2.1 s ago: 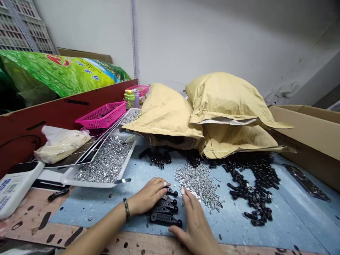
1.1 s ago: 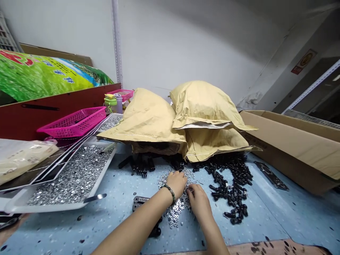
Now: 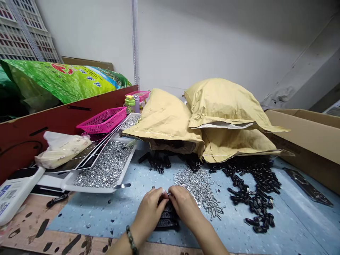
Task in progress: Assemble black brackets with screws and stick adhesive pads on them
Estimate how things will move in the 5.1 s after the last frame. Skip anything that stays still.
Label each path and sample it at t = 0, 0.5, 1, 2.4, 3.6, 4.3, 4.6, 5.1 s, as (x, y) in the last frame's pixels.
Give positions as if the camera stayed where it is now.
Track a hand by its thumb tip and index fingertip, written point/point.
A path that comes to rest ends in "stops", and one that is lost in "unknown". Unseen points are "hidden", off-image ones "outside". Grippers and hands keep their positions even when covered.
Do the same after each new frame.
green electric screwdriver: hidden hidden hidden hidden hidden hidden (280, 238) (207, 184)
left hand: (165, 198)/(167, 201) (175, 191)/(179, 190) (202, 177)/(201, 176) (164, 213)/(167, 221) (166, 228)/(164, 194) (168, 236)/(161, 190) (168, 226)/(164, 192) (168, 227)/(165, 193)
right hand: (173, 194)/(169, 198) (209, 189)/(206, 191) (213, 193)/(209, 191) (210, 193)/(208, 196) (171, 225)/(167, 230) unknown

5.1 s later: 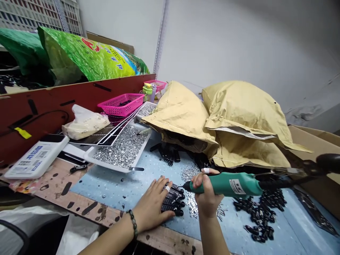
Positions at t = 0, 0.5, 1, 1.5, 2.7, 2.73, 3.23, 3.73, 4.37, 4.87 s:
green electric screwdriver: (226, 185) (224, 187) (227, 190) (243, 199) (224, 189) (222, 188) (234, 201) (247, 206) (274, 231) hidden
left hand: (173, 213)/(174, 183) (173, 212)/(174, 184) (173, 211)/(174, 183) (174, 212)/(175, 185) (174, 212)/(175, 185) (174, 212)/(175, 185) (174, 214)/(175, 186) (175, 213)/(175, 186) (175, 213)/(175, 186) (167, 224)/(169, 188)
right hand: (204, 174)/(206, 172) (196, 177)/(198, 174) (197, 180)/(199, 178) (206, 187)/(205, 181) (192, 182)/(194, 181) (191, 181)/(192, 180) (197, 192)/(198, 188) (202, 196)/(202, 192) (231, 216)/(233, 208) unknown

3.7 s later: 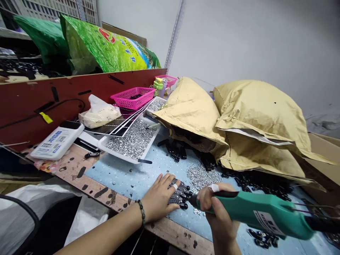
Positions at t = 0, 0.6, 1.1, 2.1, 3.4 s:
green electric screwdriver: (255, 210) (282, 239) hidden hidden outside
left hand: (179, 208)/(181, 182) (179, 208)/(181, 183) (172, 217)/(175, 183) (155, 218)/(169, 205) outside/(153, 238)
right hand: (213, 195)/(213, 191) (242, 218)/(244, 210) unknown

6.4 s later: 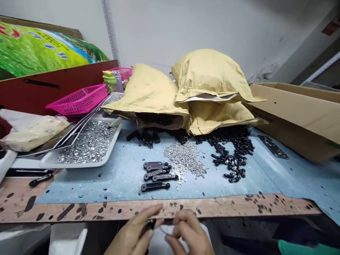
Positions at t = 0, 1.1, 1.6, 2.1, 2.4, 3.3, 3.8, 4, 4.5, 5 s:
short strip of black adhesive pads: (149, 225) (141, 198) (145, 193) (132, 182) (137, 193) (138, 195) hidden hidden hidden hidden
left hand: (145, 218)/(156, 196) (132, 199)/(152, 183) (145, 191)/(156, 180) (134, 180)/(143, 166) (135, 191)/(147, 178) (131, 194)/(148, 180) (141, 187)/(151, 176) (138, 181)/(151, 172) (137, 176)/(146, 161) (141, 183)/(151, 172)
right hand: (176, 227)/(177, 235) (161, 173)/(165, 183) (161, 174)/(166, 182) (153, 175)/(154, 182) (157, 168)/(161, 177) (157, 169)/(160, 177) (157, 171)/(161, 177) (156, 172)/(160, 172) (159, 165)/(163, 172) (159, 163)/(163, 171)

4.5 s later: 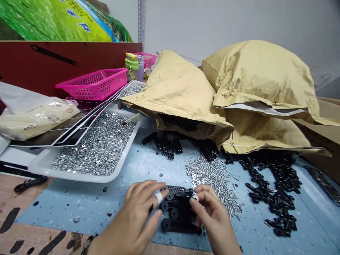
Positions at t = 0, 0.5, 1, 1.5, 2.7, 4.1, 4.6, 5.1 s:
bunch of black brackets: (180, 208) (180, 208) (180, 208) (180, 208) (180, 208) (170, 222) (174, 224) outside
left hand: (157, 209)/(172, 189) (160, 218)/(175, 203) (170, 219)/(179, 200) (162, 215)/(173, 201) (156, 211)/(172, 193) (164, 235)/(177, 200) (166, 233)/(176, 201) (167, 234)/outside
right hand: (190, 198)/(193, 208) (187, 190)/(190, 202) (184, 192)/(191, 203) (180, 214)/(172, 217) (177, 184)/(175, 188) (172, 226)/(177, 205) outside/(182, 227) (184, 215)/(172, 212)

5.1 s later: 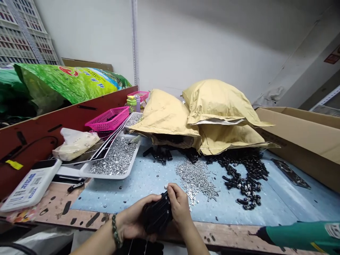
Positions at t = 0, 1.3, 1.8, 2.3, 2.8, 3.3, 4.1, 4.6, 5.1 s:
short strip of black adhesive pads: hidden outside outside outside outside (140, 254) (151, 243) (154, 236) (154, 234)
left hand: (160, 194)/(165, 211) outside outside outside outside/(129, 246) outside/(154, 233) (144, 230)/(160, 220) (150, 226)/(162, 216) (150, 226)/(161, 211)
right hand: (169, 186)/(165, 191) outside outside outside/(168, 254) outside outside/(166, 229) (167, 207)/(172, 216) (168, 209)/(176, 209) (170, 199)/(174, 208)

